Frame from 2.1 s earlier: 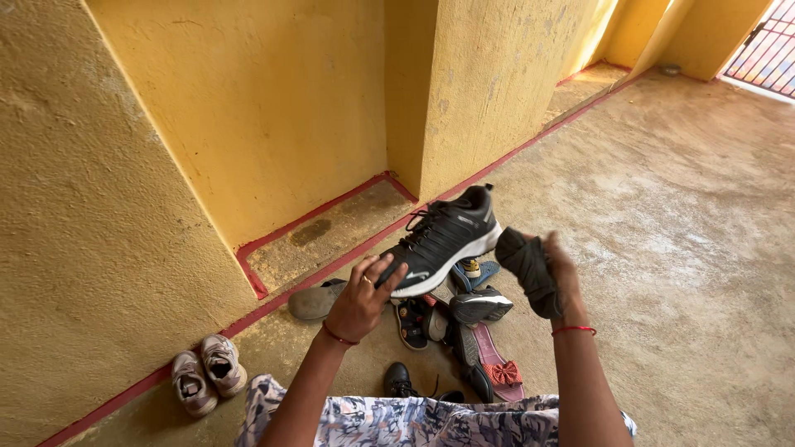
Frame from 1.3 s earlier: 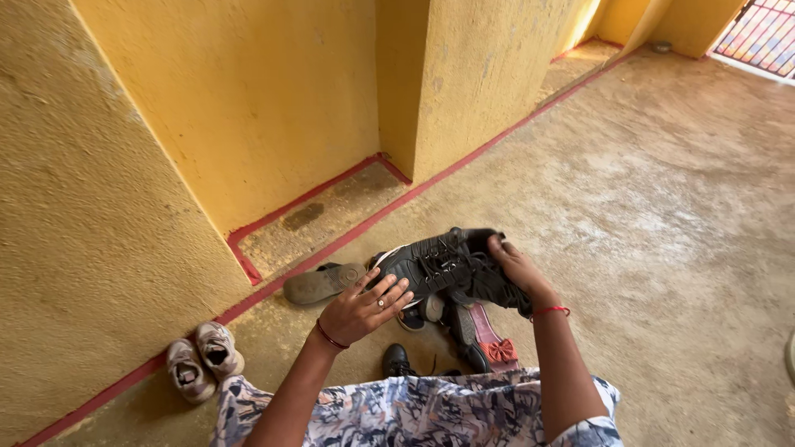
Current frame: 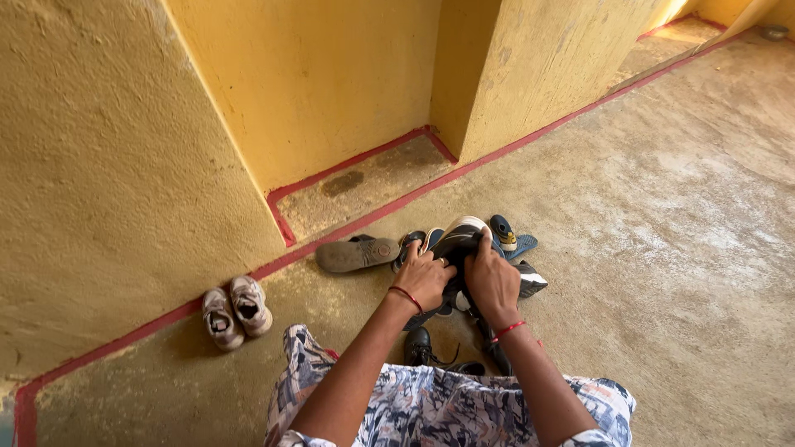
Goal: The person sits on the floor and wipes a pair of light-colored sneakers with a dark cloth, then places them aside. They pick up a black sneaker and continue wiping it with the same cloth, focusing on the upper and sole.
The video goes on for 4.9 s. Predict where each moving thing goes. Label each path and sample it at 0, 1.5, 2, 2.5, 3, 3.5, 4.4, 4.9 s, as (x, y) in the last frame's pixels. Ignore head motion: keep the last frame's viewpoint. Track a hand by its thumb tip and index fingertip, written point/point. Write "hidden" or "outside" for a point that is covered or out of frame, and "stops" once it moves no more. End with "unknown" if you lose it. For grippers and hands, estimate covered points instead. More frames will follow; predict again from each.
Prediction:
black sneaker with white sole: (455, 252) (429, 248) (420, 218) (447, 223) (427, 218) (437, 226) (425, 217) (442, 217)
dark cloth: (470, 246) (471, 225) (416, 253) (458, 227) (433, 255) (430, 248) (432, 276) (441, 236)
left hand: (436, 281)/(446, 277) (415, 228)/(409, 248) (376, 221)/(397, 227) (432, 225)/(428, 248) (407, 222)/(407, 220) (414, 238)/(415, 230) (400, 231)/(404, 230) (421, 231)/(419, 229)
right hand: (470, 256)/(489, 228) (460, 251)/(468, 219) (427, 283)/(421, 250) (454, 237)/(464, 213) (431, 271)/(430, 242) (433, 268)/(428, 236) (431, 291)/(426, 261) (438, 253)/(441, 228)

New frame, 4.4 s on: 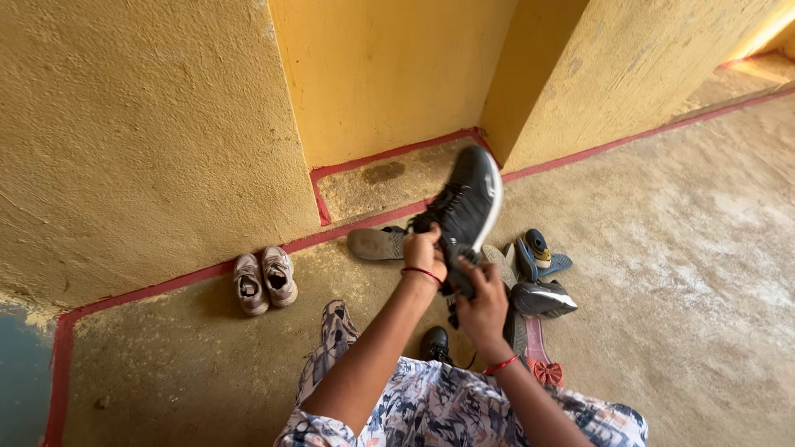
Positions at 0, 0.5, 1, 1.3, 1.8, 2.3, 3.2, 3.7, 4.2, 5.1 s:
black sneaker with white sole: (462, 215) (480, 218) (472, 203) (487, 225) (463, 209) (441, 202) (468, 219) (470, 233) (474, 252) (455, 227)
dark cloth: (463, 276) (480, 237) (466, 261) (480, 242) (466, 258) (452, 263) (464, 263) (484, 246) (496, 249) (473, 253)
left hand: (435, 226)/(438, 225) (456, 229)/(454, 227) (442, 218)/(441, 212) (459, 238)/(459, 234) (442, 223)/(439, 220) (412, 218)/(415, 211) (445, 221)/(447, 220) (461, 226)/(461, 230) (464, 237)/(464, 242) (435, 218)/(437, 221)
right hand: (460, 290)/(461, 259) (474, 253)/(482, 229) (464, 281)/(463, 253) (477, 254)/(483, 232) (470, 276)/(470, 244) (452, 285)/(453, 254) (461, 288)/(464, 254) (483, 261)/(486, 231) (498, 260)/(498, 237) (468, 265)/(475, 236)

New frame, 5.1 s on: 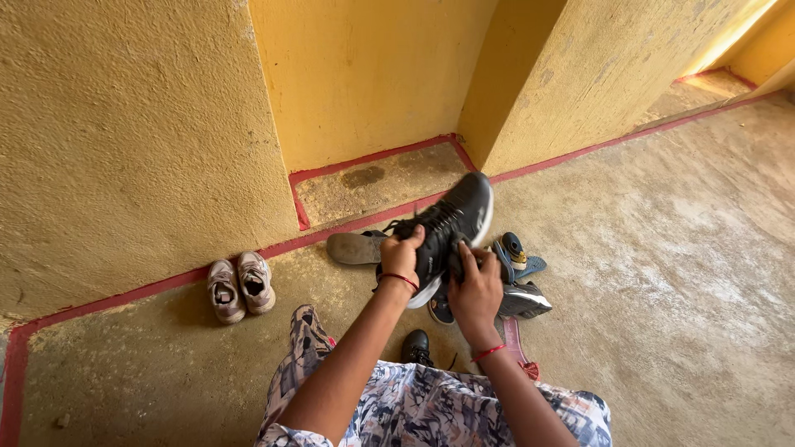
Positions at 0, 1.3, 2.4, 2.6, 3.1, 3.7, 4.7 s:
black sneaker with white sole: (442, 233) (445, 244) (435, 258) (437, 257) (432, 241) (435, 244) (446, 242)
dark cloth: (461, 260) (522, 251) (480, 256) (477, 253) (478, 250) (465, 262) (499, 252)
left hand: (422, 225)/(425, 228) (430, 222)/(422, 242) (440, 237)/(423, 240) (438, 233)/(421, 238) (414, 221)/(403, 234) (411, 225)/(408, 243) (433, 226)/(420, 235)
right hand: (455, 271)/(463, 243) (513, 242)/(522, 229) (475, 256)/(476, 243) (474, 259)/(473, 242) (475, 261)/(478, 241) (459, 276)/(465, 254) (493, 263)/(497, 244)

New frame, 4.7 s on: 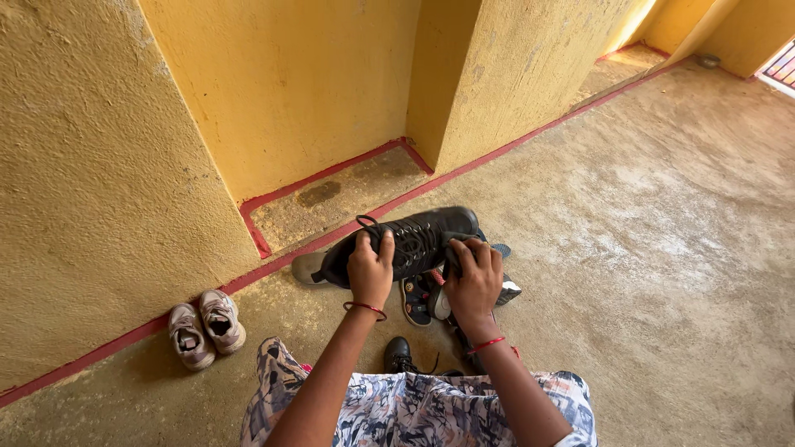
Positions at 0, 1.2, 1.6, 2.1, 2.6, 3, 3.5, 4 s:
black sneaker with white sole: (405, 246) (381, 239) (388, 233) (391, 221) (390, 223) (391, 218) (375, 223) (364, 215)
dark cloth: (457, 248) (433, 288) (428, 296) (435, 288) (440, 260) (423, 257) (423, 256) (410, 266)
left hand: (389, 233)/(379, 244) (376, 232)/(360, 222) (380, 225)/(357, 196) (402, 237)/(380, 205) (408, 240)/(387, 217) (405, 233)/(374, 216) (400, 236)/(379, 220) (385, 224)/(341, 211)
right hand: (453, 260)/(453, 241) (423, 262)/(425, 254) (412, 274)/(409, 262) (424, 259)/(425, 248) (440, 247)/(441, 227) (412, 267)/(415, 241) (424, 267)/(417, 245) (409, 281)/(400, 257)

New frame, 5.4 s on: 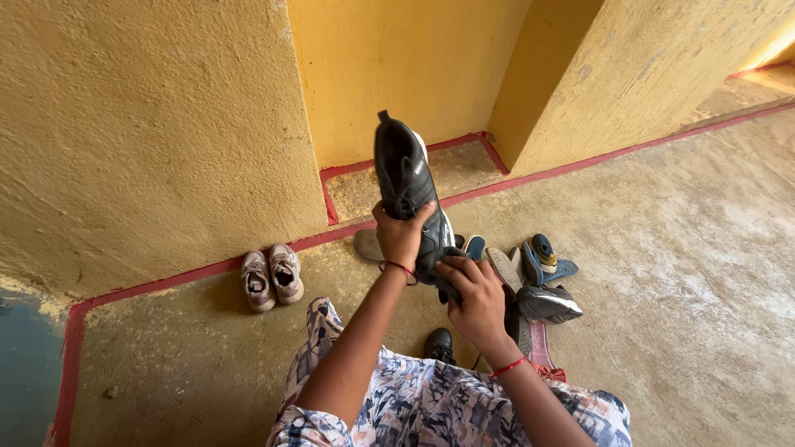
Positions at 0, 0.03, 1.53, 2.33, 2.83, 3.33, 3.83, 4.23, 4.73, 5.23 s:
black sneaker with white sole: (411, 196) (411, 197) (441, 208) (432, 179) (423, 179) (428, 181) (406, 175) (422, 182) (431, 187) (429, 185)
dark cloth: (443, 269) (443, 270) (486, 252) (484, 269) (481, 279) (474, 283) (444, 262) (473, 262) (466, 254) (476, 254)
left hand: (434, 205)/(394, 200) (432, 204)/(392, 200) (450, 216)/(446, 203) (429, 216)/(400, 185) (389, 201)/(426, 191) (399, 200)/(425, 188) (382, 197)/(404, 184) (397, 200)/(415, 189) (409, 200)/(422, 191) (407, 201)/(419, 192)
right hand: (455, 289)/(441, 264) (454, 293)/(438, 268) (479, 256)/(480, 238) (477, 253)/(488, 234) (477, 255)/(475, 247) (465, 261)/(467, 246) (452, 290)/(439, 263) (469, 266)/(467, 244) (469, 268)/(464, 246) (470, 265)/(470, 243)

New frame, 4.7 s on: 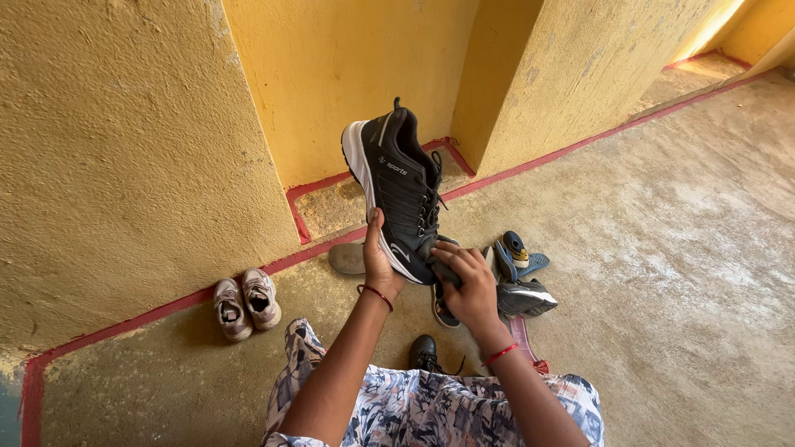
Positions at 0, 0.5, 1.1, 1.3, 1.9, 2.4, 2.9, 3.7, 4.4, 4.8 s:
black sneaker with white sole: (397, 196) (396, 195) (407, 198) (409, 200) (408, 200) (421, 204) (437, 207) (442, 214) (448, 224) (403, 209)
dark cloth: (437, 258) (447, 257) (453, 260) (455, 260) (451, 259) (428, 263) (431, 262) (435, 263) (440, 268) (430, 276)
left hand: (377, 211)/(390, 201) (375, 213)/(388, 202) (383, 213)/(396, 206) (383, 215)/(396, 207) (384, 213)/(401, 206) (399, 217)/(406, 215) (415, 220)/(420, 219) (420, 221)/(426, 223) (418, 231)/(426, 235) (386, 214)/(394, 218)
right hand: (441, 272)/(434, 251) (442, 269)/(440, 248) (444, 263)/(444, 245) (445, 262)/(445, 245) (448, 269)/(444, 248) (437, 287)/(423, 256) (435, 286)/(425, 251) (436, 282)/(431, 251) (442, 277)/(436, 252) (436, 299)/(420, 275)

